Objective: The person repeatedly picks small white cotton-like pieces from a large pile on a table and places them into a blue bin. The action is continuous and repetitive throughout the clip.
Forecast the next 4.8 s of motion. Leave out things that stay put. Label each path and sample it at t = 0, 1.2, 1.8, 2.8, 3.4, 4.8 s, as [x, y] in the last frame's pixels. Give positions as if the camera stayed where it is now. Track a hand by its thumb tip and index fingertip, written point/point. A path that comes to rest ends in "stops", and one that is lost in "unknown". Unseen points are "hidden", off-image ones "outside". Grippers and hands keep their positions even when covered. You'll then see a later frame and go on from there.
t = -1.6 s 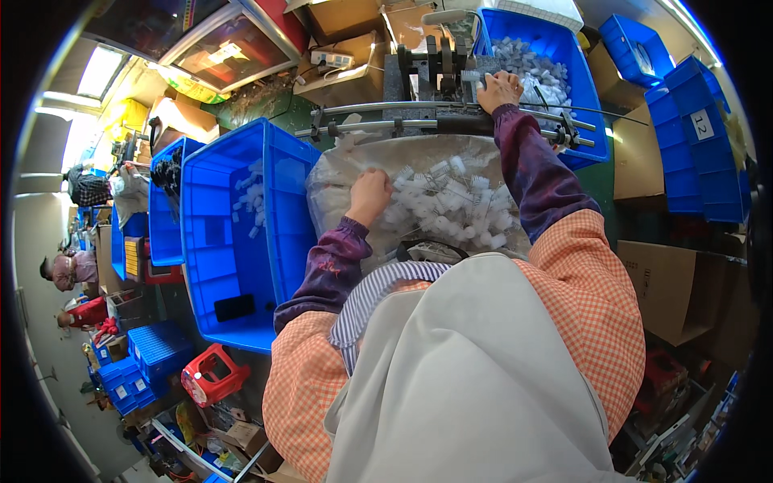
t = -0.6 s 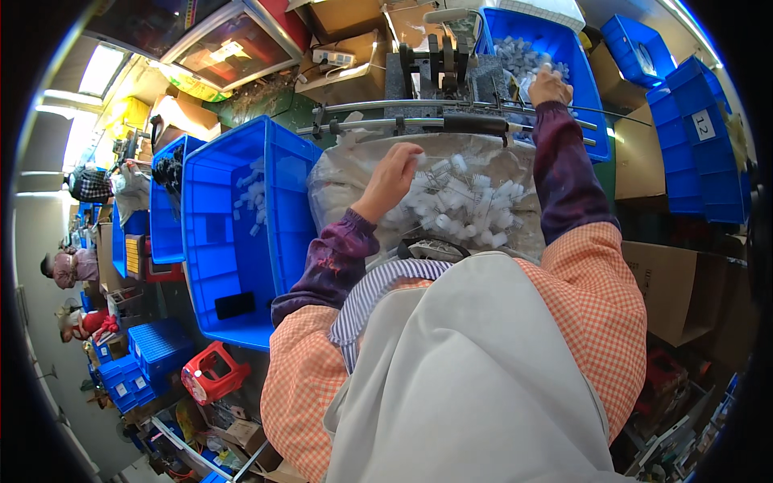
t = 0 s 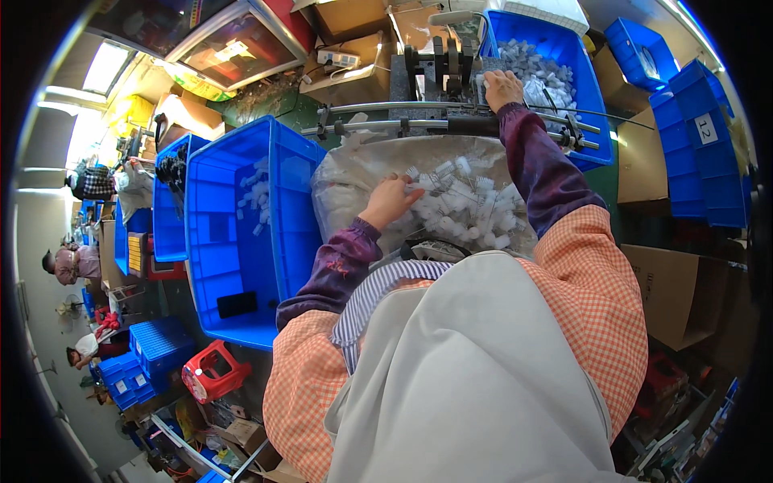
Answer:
small white wire-stem brush: [481, 80] [465, 77] [484, 77] hidden hidden hidden
small white wire-stem brush: hidden hidden [403, 160] [479, 79] [478, 77] hidden
left hand: [419, 192]/[408, 182] [400, 176]/[399, 173] [393, 159]/[394, 156] [413, 184]/[416, 173] [408, 186]/[416, 171] [456, 147]/[446, 134]
right hand: [487, 82]/[486, 80] [475, 84]/[481, 81] [498, 81]/[499, 80] [484, 80]/[485, 77] [491, 86]/[497, 81] [471, 123]/[463, 114]

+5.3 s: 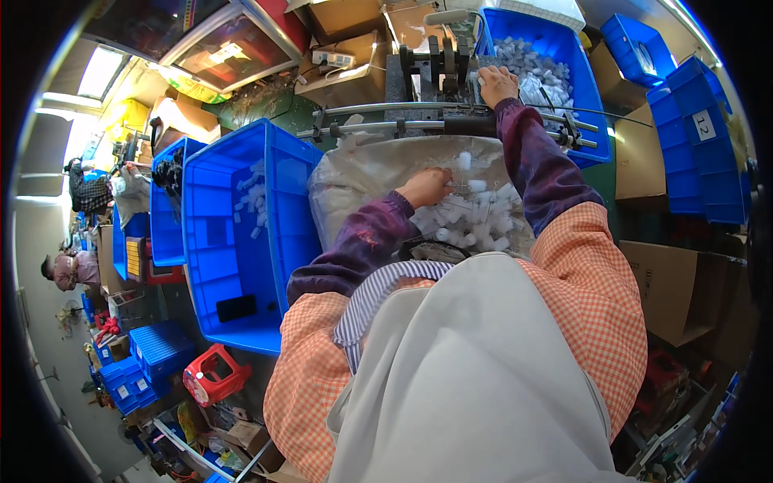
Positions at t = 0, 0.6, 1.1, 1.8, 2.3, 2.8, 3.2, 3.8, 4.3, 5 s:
small white wire-stem brush: hidden hidden hidden [408, 164] [432, 159] [477, 76] [475, 76] [463, 76] [474, 77] hidden
small white wire-stem brush: hidden hidden hidden hidden hidden hidden hidden hidden [415, 151] [462, 131]
left hand: [450, 190]/[448, 179] [422, 168]/[417, 162] [409, 169]/[409, 163] [396, 166]/[402, 164] [417, 162]/[418, 156] [431, 160]/[429, 152] [428, 167]/[429, 161] [431, 164]/[431, 154] [416, 152]/[413, 141] [454, 142]/[448, 134]
right hand: [483, 80]/[480, 76] [480, 78]/[477, 73] [477, 86]/[483, 81] [499, 81]/[499, 78] [479, 128]/[473, 117] [484, 81]/[482, 76] [479, 79]/[478, 73] [474, 84]/[479, 80] [487, 84]/[488, 80] [469, 131]/[460, 122]

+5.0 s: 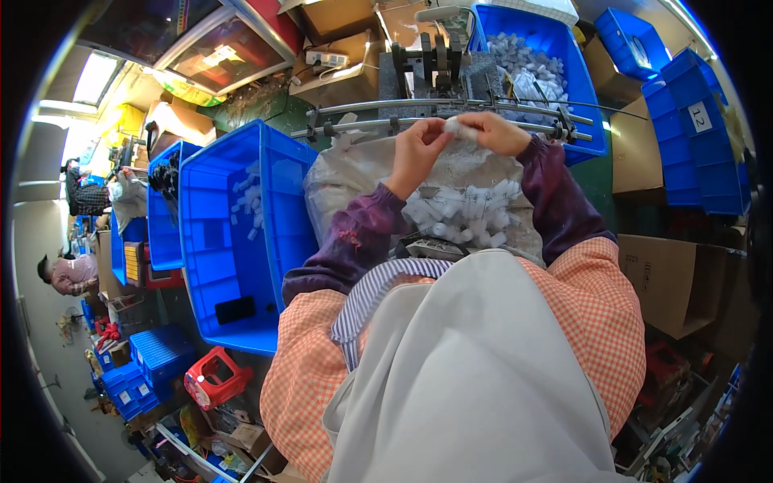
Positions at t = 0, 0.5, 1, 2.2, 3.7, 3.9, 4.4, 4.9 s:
small white wire-stem brush: [455, 127] [469, 73] [471, 73] [506, 61] hidden hidden hidden hidden
small white wire-stem brush: hidden hidden hidden hidden [472, 72] [469, 73] [470, 72] [449, 76]
left hand: [448, 138]/[442, 130] [414, 182]/[412, 178] [417, 177]/[417, 171] [417, 183]/[420, 176] [445, 189]/[449, 179] [438, 177]/[444, 169] [430, 170]/[436, 162] [428, 165]/[433, 159]
right hand: [462, 126]/[454, 118] [474, 75]/[474, 70] [480, 76]/[485, 72] [524, 69]/[526, 61] [477, 76]/[476, 71] [473, 76]/[472, 70] [477, 75]/[479, 71] [456, 81]/[460, 74]

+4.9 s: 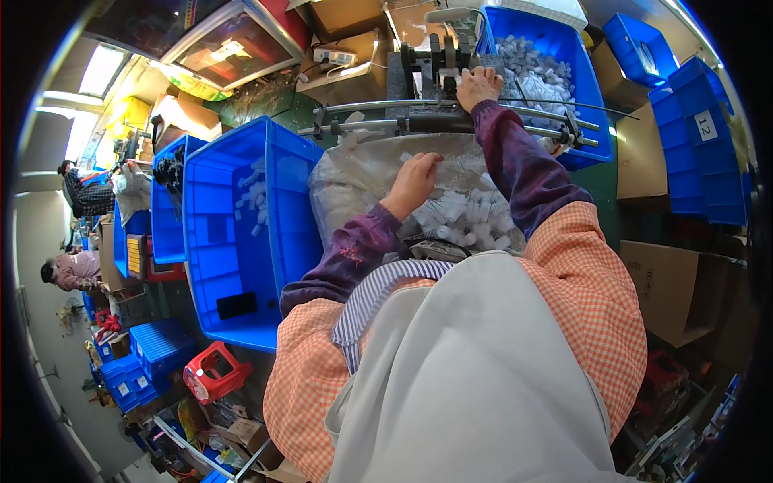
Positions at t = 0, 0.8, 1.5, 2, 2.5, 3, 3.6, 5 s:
small white wire-stem brush: [455, 77] [529, 79] hidden hidden hidden hidden hidden hidden
small white wire-stem brush: hidden [463, 146] [476, 74] [474, 73] [468, 74] [466, 74] hidden hidden
small white wire-stem brush: hidden hidden hidden hidden hidden [417, 157] [464, 138] [476, 75]
left hand: [434, 167]/[438, 160] [456, 149]/[454, 141] [408, 175]/[410, 170] [412, 172]/[410, 164] [411, 165]/[420, 159] [411, 161]/[415, 151] [460, 145]/[458, 131] [426, 175]/[439, 158]
right hand: [462, 82]/[467, 76] [524, 76]/[527, 68] [481, 77]/[483, 73] [479, 76]/[480, 73] [478, 83]/[484, 79] [480, 81]/[482, 78] [481, 124]/[473, 111] [486, 80]/[491, 75]

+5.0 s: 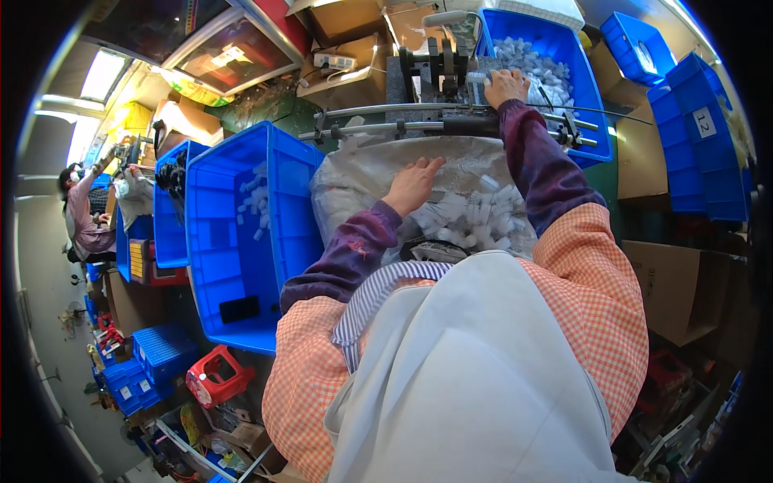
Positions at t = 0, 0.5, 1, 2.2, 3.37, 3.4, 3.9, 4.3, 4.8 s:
small white wire-stem brush: [476, 77] [449, 76] [483, 77] hidden hidden hidden hidden hidden hidden
small white wire-stem brush: hidden hidden [448, 149] [476, 77] [453, 77] [455, 77] hidden hidden hidden
small white wire-stem brush: hidden hidden hidden hidden hidden hidden [473, 147] [474, 145] [493, 82]
left hand: [427, 177]/[440, 160] [440, 173]/[444, 164] [452, 156]/[450, 145] [481, 198]/[493, 189] [479, 174]/[484, 161] [476, 171]/[481, 159] [472, 156]/[472, 144] [476, 154]/[471, 144] [459, 219]/[444, 186]
right hand: [486, 83]/[491, 77] [459, 84]/[463, 80] [507, 76]/[506, 73] [476, 79]/[477, 75] [460, 83]/[466, 79] [463, 83]/[469, 79] [515, 81]/[512, 76] [520, 105]/[513, 89] [495, 83]/[493, 77]

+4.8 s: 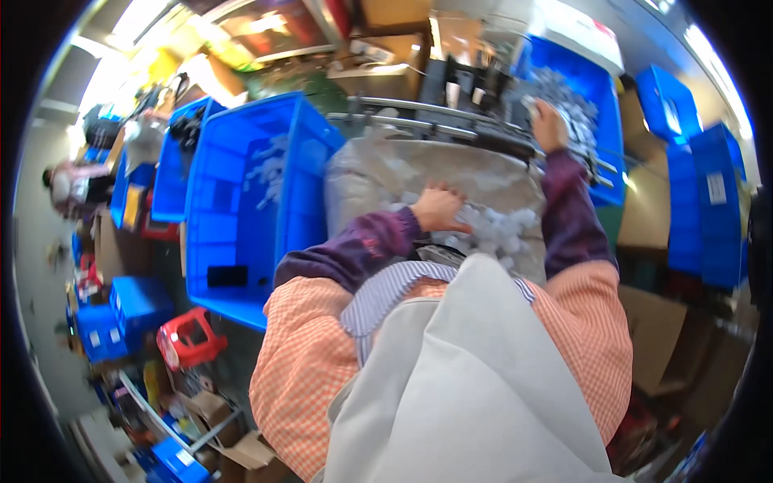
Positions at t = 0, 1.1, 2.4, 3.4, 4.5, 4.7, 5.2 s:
small white wire-stem brush: [530, 107] [511, 99] [516, 100] hidden hidden hidden hidden
small white wire-stem brush: hidden hidden hidden [522, 110] [515, 100] [513, 99] [499, 95]
left hand: [469, 230]/[461, 196] [423, 197]/[427, 177] [447, 177]/[464, 156] [463, 174]/[465, 155] [445, 172]/[454, 167] [451, 171]/[455, 167] [454, 169]/[457, 162]
right hand: [533, 109]/[531, 104] [516, 103]/[517, 98] [528, 107]/[530, 106] [518, 116]/[516, 111] [524, 107]/[529, 104] [520, 110]/[526, 108] [510, 106]/[514, 103]

